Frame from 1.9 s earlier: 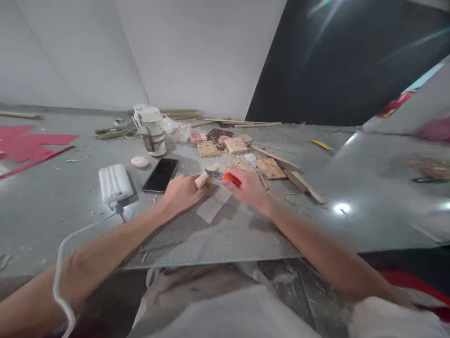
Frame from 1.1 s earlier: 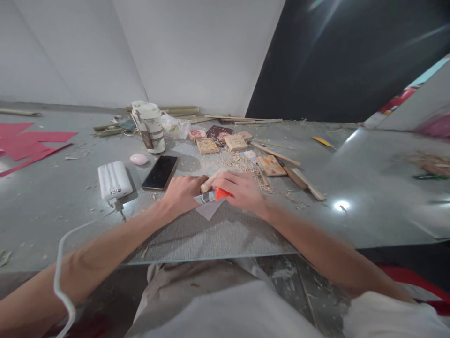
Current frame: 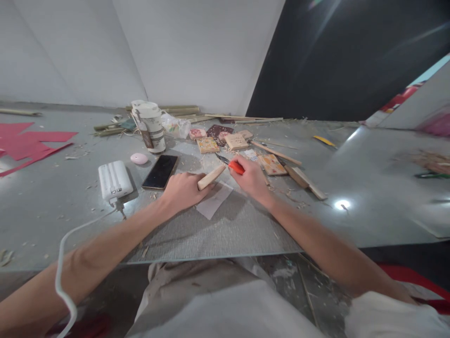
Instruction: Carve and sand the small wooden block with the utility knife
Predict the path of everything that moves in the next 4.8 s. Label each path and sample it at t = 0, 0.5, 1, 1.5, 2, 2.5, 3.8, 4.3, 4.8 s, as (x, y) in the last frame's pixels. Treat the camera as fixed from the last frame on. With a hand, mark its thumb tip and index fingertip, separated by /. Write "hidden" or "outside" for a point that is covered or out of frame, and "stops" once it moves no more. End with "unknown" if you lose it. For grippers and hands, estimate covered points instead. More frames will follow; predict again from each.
orange utility knife: (235, 166) (233, 168) (232, 169) (233, 168) (233, 169) (231, 171) (228, 173) stops
right hand: (232, 169)/(231, 170) (228, 169)/(231, 172) (226, 171)/(232, 176) (227, 169)/(232, 175) (226, 169)/(232, 176) (225, 172)/(232, 177) (224, 175)/(222, 176) (222, 178)/(219, 174) (218, 177)/(226, 182)

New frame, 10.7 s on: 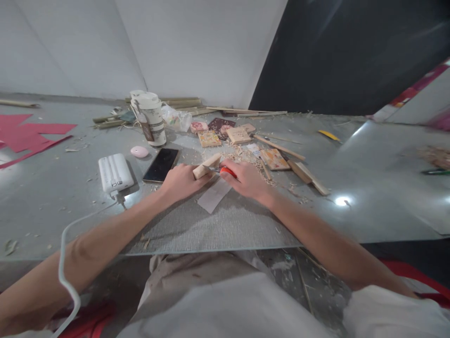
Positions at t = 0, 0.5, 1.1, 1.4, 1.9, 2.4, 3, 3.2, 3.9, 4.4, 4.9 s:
orange utility knife: (226, 172) (224, 173) (225, 170) (225, 166) (244, 155) (224, 174) (222, 170) (223, 168) (223, 166) (231, 161) (221, 174)
left hand: (212, 175)/(197, 185) (210, 175)/(195, 186) (210, 170)/(194, 186) (210, 169)/(195, 184) (210, 173)/(197, 180) (207, 174)/(197, 185) (210, 171)/(196, 186) (210, 170)/(196, 184) (208, 167)/(195, 181) (208, 169)/(194, 180) (205, 173)/(196, 183)
right hand: (219, 173)/(220, 173) (218, 174)/(220, 177) (218, 170)/(220, 171) (218, 168)/(222, 167) (239, 152)/(241, 159) (219, 176)/(223, 178) (218, 172)/(223, 173) (218, 170)/(224, 171) (218, 168)/(225, 170) (227, 159)/(231, 163) (217, 175)/(222, 176)

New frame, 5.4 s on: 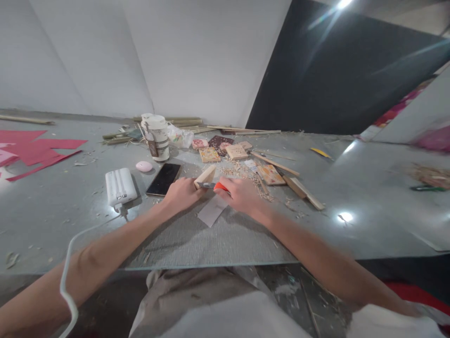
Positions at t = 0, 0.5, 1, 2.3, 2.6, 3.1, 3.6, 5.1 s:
orange utility knife: (219, 188) (221, 185) (221, 184) (224, 180) (251, 168) (229, 180) (227, 180) (225, 180)
right hand: (215, 189)/(220, 190) (216, 188)/(220, 187) (215, 188)/(221, 186) (218, 182)/(220, 184) (245, 166)/(247, 172) (224, 180)/(229, 186) (220, 179)/(226, 182) (217, 181)/(220, 183)

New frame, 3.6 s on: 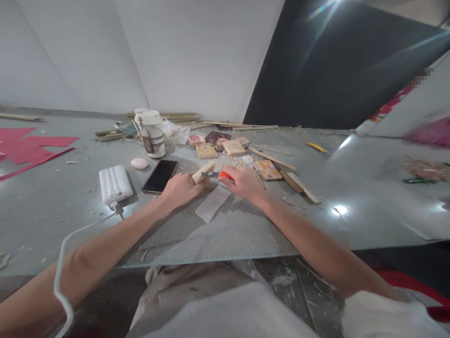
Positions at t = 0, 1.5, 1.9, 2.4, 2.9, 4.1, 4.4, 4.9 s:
orange utility knife: (224, 176) (219, 175) (220, 175) (220, 172) (238, 162) stops
grey sandpaper piece: (212, 203) (212, 203) (212, 203) (212, 203) (212, 203) (220, 196) (222, 190) (230, 175)
right hand: (217, 176)/(223, 178) (214, 177)/(218, 179) (214, 176)/(217, 177) (216, 171)/(223, 172) (233, 164)/(235, 158) (220, 202)/(216, 191) (222, 196)/(222, 191) (225, 177)/(223, 171)

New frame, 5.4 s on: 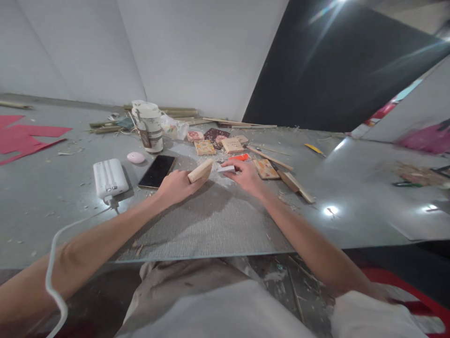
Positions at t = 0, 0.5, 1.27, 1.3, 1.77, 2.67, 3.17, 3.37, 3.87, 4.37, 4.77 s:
small pale wooden block: (200, 172) (201, 172) (201, 172) (201, 172) (203, 177) (193, 177) (193, 175) (194, 175) (196, 176) (214, 174) (209, 181)
grey sandpaper piece: (227, 169) (235, 168) (236, 169) (236, 168) (236, 162) (234, 163) (227, 165) (229, 165) (228, 168) (227, 167) (223, 166)
left hand: (204, 179)/(191, 187) (204, 179)/(192, 185) (203, 179)/(192, 186) (203, 179)/(193, 186) (205, 178)/(208, 175) (197, 171)/(195, 182) (197, 173)/(196, 181) (197, 173)/(197, 180) (200, 176)/(198, 181) (217, 183)/(219, 160) (216, 195)/(213, 163)
right hand: (222, 173)/(220, 168) (226, 164)/(226, 165) (231, 167)/(233, 165) (232, 168)/(233, 166) (236, 166)/(236, 168) (233, 166)/(232, 171) (226, 168)/(224, 172) (227, 167)/(228, 175) (223, 171)/(224, 177) (223, 169)/(220, 171) (220, 172)/(215, 172)

